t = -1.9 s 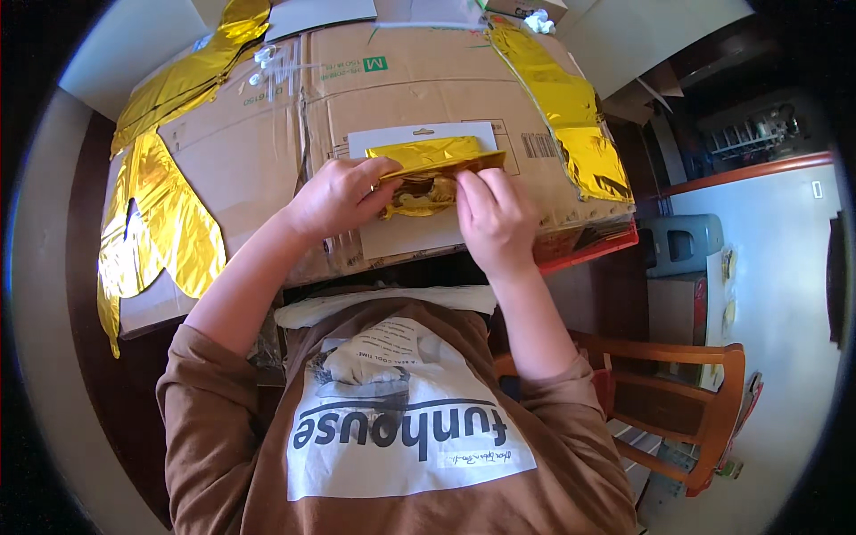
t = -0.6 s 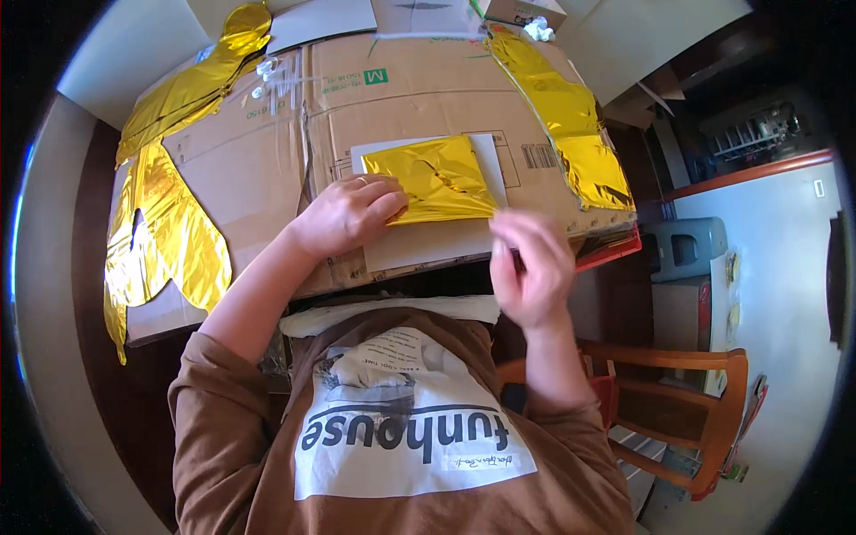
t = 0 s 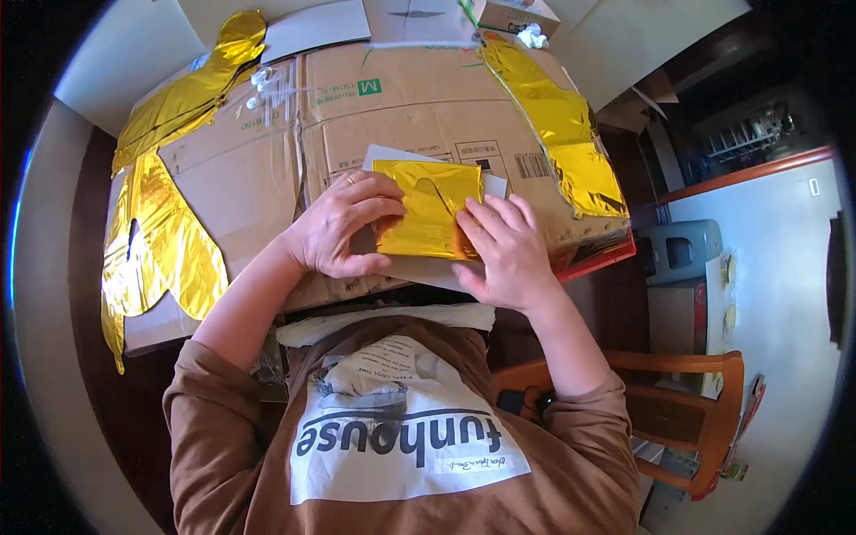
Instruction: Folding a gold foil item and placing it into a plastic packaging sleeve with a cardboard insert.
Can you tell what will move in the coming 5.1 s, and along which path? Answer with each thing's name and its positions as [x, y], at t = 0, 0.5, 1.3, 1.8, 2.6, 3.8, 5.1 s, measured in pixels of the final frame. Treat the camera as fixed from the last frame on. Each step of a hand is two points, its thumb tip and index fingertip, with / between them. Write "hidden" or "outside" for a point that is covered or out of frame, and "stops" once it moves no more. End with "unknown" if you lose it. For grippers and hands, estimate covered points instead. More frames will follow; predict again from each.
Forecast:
white cardboard insert: [431, 218] [420, 223] [414, 214] [408, 211] [414, 206] [402, 206] [408, 200]
left hand: [386, 266]/[395, 206] [404, 242]/[413, 161] [373, 241]/[370, 154] [412, 247]/[390, 167] [413, 240]/[380, 168] [411, 242]/[373, 163] [361, 159]/[357, 109]
right hand: [453, 266]/[466, 213] [448, 224]/[475, 175] [446, 207]/[447, 159] [486, 203]/[506, 157] [454, 153]/[453, 155] [421, 203]/[423, 150] [429, 33]/[438, 39]

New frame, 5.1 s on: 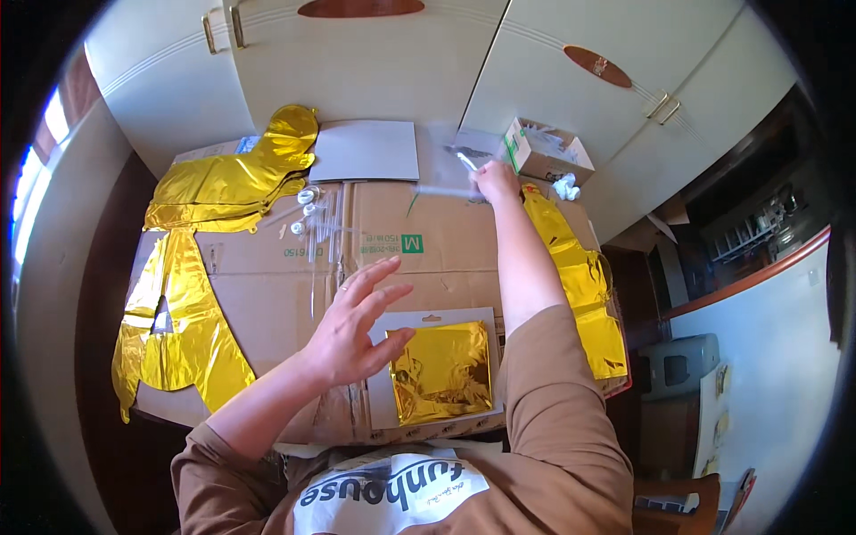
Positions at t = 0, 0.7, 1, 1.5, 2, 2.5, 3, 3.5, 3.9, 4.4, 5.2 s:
folded gold foil balloon: [440, 372] [440, 372] [440, 369] [444, 398] [487, 422] [469, 409] [456, 407] [430, 424] [451, 415] [439, 421] [446, 418]
white cardboard insert: [436, 369] [436, 369] [433, 369] [439, 395] [481, 415] [453, 414] [442, 407] [425, 421] [442, 417] [435, 426] [443, 423]
clear plastic sleeve: [452, 163] [445, 247] [430, 259] [428, 275] [427, 292] [422, 318] [417, 331] [412, 320] [418, 333] [418, 338] [412, 348]
left hand: [403, 336]/[406, 288] [414, 258]/[440, 232] [389, 272]/[411, 249] [395, 311]/[407, 302] [396, 339]/[407, 328] [396, 375]/[418, 360] [400, 409]/[424, 392] [399, 374]/[409, 359] [420, 386]/[425, 374] [434, 376]/[430, 369] [450, 397]/[453, 389]
right hand: [473, 170]/[481, 176] [468, 261]/[477, 259] [471, 340]/[486, 317] [526, 430]/[526, 430] [497, 450]/[487, 442] [493, 432]/[482, 427] [467, 436]/[457, 431] [439, 450]/[434, 441] [471, 435]/[462, 421] [452, 447]/[449, 434] [456, 444]/[455, 427]

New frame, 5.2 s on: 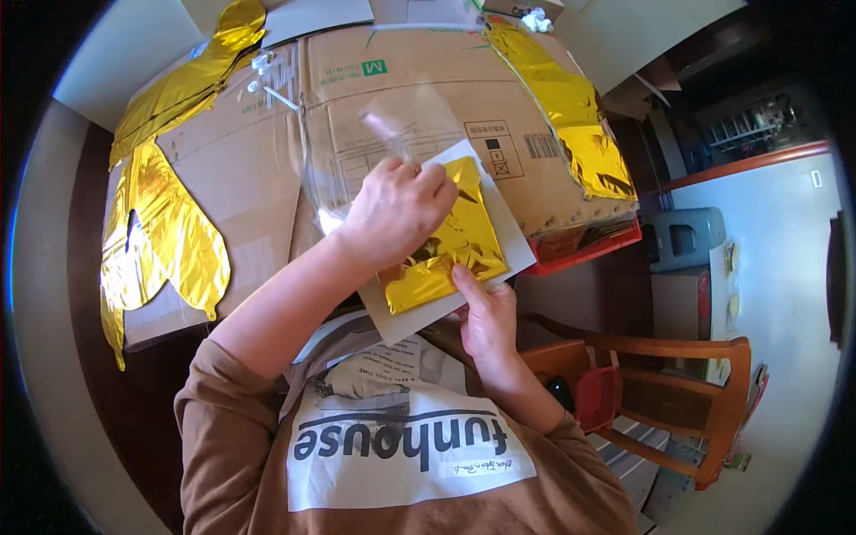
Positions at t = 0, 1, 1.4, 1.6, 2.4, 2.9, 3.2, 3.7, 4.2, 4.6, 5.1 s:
folded gold foil balloon: [437, 237] [408, 327] [407, 326] [404, 249] [403, 234] [407, 218] [409, 211] [403, 213] [398, 212] [398, 199] [398, 199]
white cardboard insert: [435, 241] [399, 332] [393, 318] [390, 247] [395, 233] [397, 219] [398, 212] [395, 214] [389, 213] [388, 200] [388, 200]
clear plastic sleeve: [381, 154] [399, 264] [396, 315] [393, 247] [396, 233] [399, 222] [399, 216] [396, 217] [389, 216] [389, 202] [389, 202]
left hand: [437, 207]/[437, 193] [342, 309]/[304, 234] [337, 389]/[288, 303] [343, 325]/[310, 244] [354, 310]/[301, 248] [351, 300]/[316, 236] [350, 292]/[326, 240] [354, 300]/[323, 245] [374, 289]/[369, 261] [398, 274]/[400, 247] [406, 275]/[410, 246]
right hand: [455, 268]/[451, 252] [494, 271]/[464, 262] [480, 336]/[458, 329] [484, 259]/[468, 245] [476, 279]/[468, 280] [475, 270]/[473, 252] [478, 260]/[479, 264] [473, 259]/[485, 242] [469, 263]/[471, 239] [474, 247]/[473, 231] [300, 106]/[315, 96]

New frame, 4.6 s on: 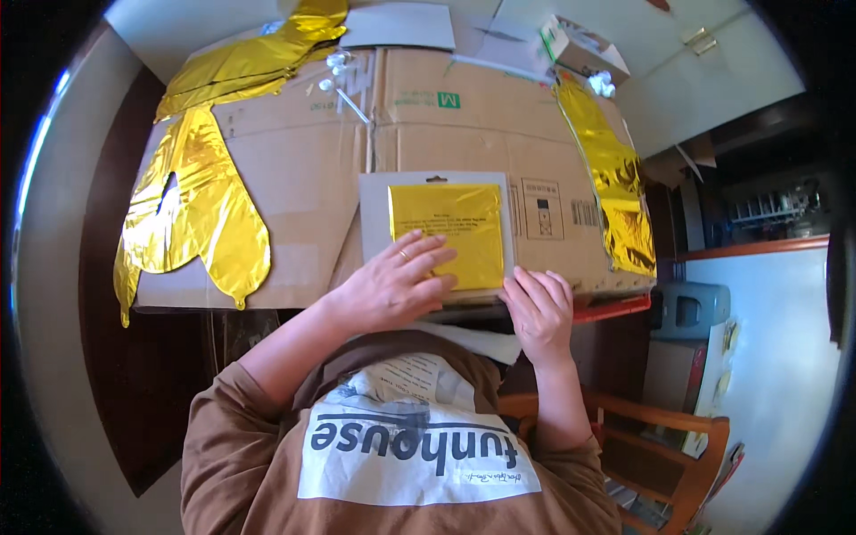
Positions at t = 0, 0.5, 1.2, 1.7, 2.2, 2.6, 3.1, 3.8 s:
folded gold foil balloon: [445, 235] [445, 235] [444, 231] [445, 227] [443, 223] stops
white cardboard insert: [436, 234] [436, 234] [436, 231] [439, 229] [436, 224] [434, 214] [436, 218] [436, 221]
clear plastic sleeve: [436, 237] [436, 237] [437, 234] [440, 231] [436, 227] stops
thin white straw: [353, 107] [351, 103] [515, 315] [507, 283] [506, 250] [507, 232] stops
thin adhesive backing strip: hidden hidden hidden hidden hidden hidden [507, 278] [472, 327]
left hand: [432, 307]/[442, 284] [439, 310]/[451, 285] [429, 291]/[432, 284] [433, 287]/[437, 279] [433, 287]/[437, 279] [425, 278]/[432, 267] [469, 282]/[491, 277] [468, 286]/[494, 281]
right hand: [505, 296]/[509, 282] [372, 120]/[387, 113] [533, 325]/[539, 323] [516, 306]/[522, 312] [503, 277]/[514, 276] [504, 272]/[510, 260] [512, 295]/[519, 284] [485, 356]/[498, 352]

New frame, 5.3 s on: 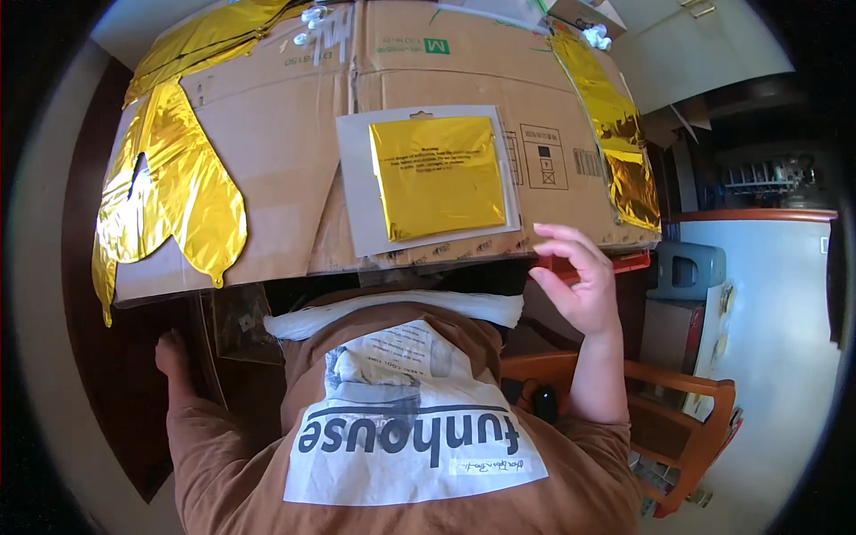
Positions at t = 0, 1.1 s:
left hand: [186, 331]/[172, 336] [357, 264]/[346, 265]
right hand: [533, 272]/[541, 246] [510, 251]/[518, 250]

